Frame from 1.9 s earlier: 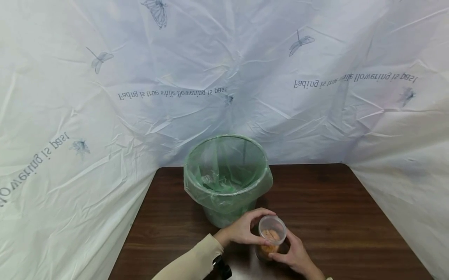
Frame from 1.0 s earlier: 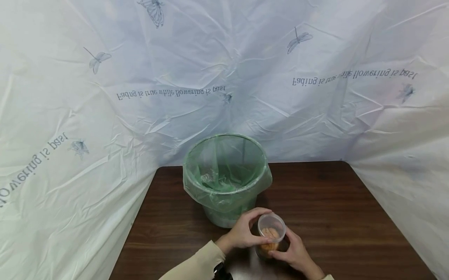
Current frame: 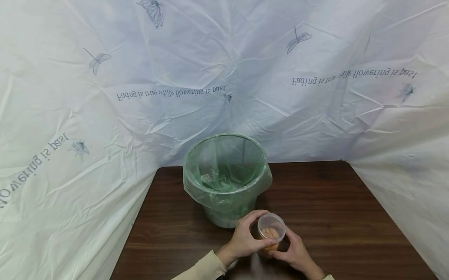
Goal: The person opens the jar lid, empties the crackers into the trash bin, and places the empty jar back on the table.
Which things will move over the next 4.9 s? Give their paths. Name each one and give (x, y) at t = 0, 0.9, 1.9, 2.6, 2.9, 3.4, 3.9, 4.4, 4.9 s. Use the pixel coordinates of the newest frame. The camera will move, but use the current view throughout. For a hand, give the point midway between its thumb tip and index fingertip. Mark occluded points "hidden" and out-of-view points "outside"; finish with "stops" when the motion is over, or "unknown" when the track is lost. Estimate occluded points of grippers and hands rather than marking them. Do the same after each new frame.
round clear plastic lid: (272, 226) (271, 226) (272, 223) (268, 224) (267, 223) (261, 224) (257, 225) (255, 227) (253, 229)
left hand: (275, 229) (277, 229) (276, 225) (272, 226) (270, 226) (264, 227) (260, 229) (258, 230) (255, 232)

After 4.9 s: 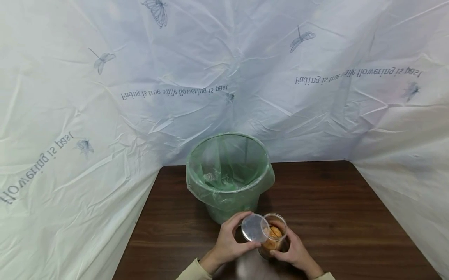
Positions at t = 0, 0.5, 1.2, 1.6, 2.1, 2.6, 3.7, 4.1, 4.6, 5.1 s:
round clear plastic lid: (255, 228) (252, 230) (250, 232) (248, 234) (244, 236) (239, 238) (237, 244) (236, 246) stops
left hand: (258, 231) (254, 233) (252, 237) (251, 237) (248, 239) (243, 242) (241, 247) (240, 250) stops

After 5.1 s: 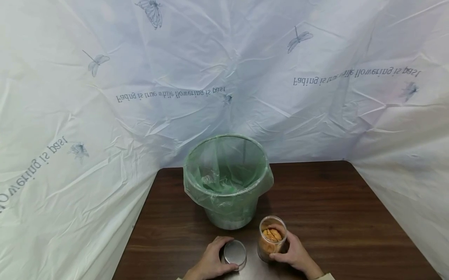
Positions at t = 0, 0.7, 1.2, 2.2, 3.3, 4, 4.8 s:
left hand: (237, 255) (237, 257) (237, 257) (238, 261) (237, 258) (234, 246) (236, 247)

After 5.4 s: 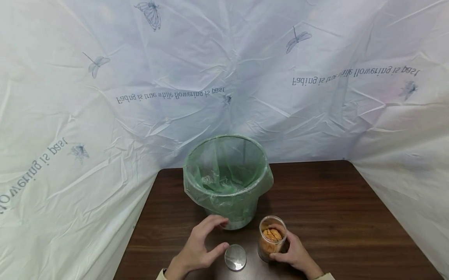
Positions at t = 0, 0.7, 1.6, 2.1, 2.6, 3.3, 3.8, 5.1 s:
clear plastic cracker jar: (272, 238) (272, 238) (271, 238) (271, 238) (271, 238) (271, 239) (272, 238) (278, 228)
left hand: (229, 235) (209, 208) (193, 194) (190, 183) (188, 176) stops
right hand: (272, 242) (273, 242) (272, 243) (272, 243) (272, 242) (272, 242) (272, 243) (279, 232)

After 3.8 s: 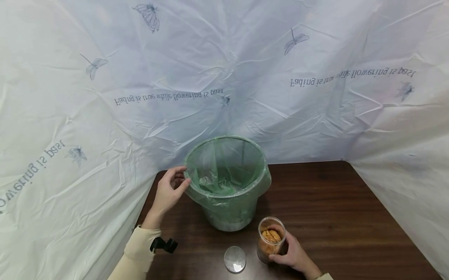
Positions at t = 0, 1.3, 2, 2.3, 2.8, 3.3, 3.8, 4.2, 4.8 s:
clear plastic cracker jar: (271, 239) (277, 230) (282, 221) (284, 215) (288, 209) (292, 201) (296, 192) (295, 188) (294, 181)
right hand: (271, 244) (278, 233) (284, 224) (286, 218) (290, 212) (295, 205) (298, 197) (298, 193) (296, 186)

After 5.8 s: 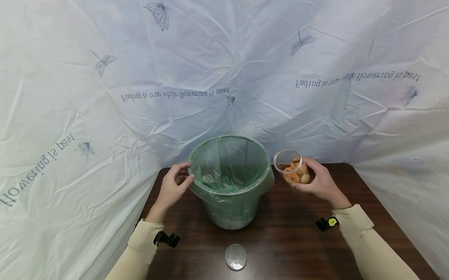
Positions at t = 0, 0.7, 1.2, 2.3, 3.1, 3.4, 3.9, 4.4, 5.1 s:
clear plastic cracker jar: (293, 169) (289, 163) (287, 159) (281, 156) (277, 152) (275, 152) stops
right hand: (296, 174) (292, 169) (291, 165) (286, 160) (284, 156) (282, 156) stops

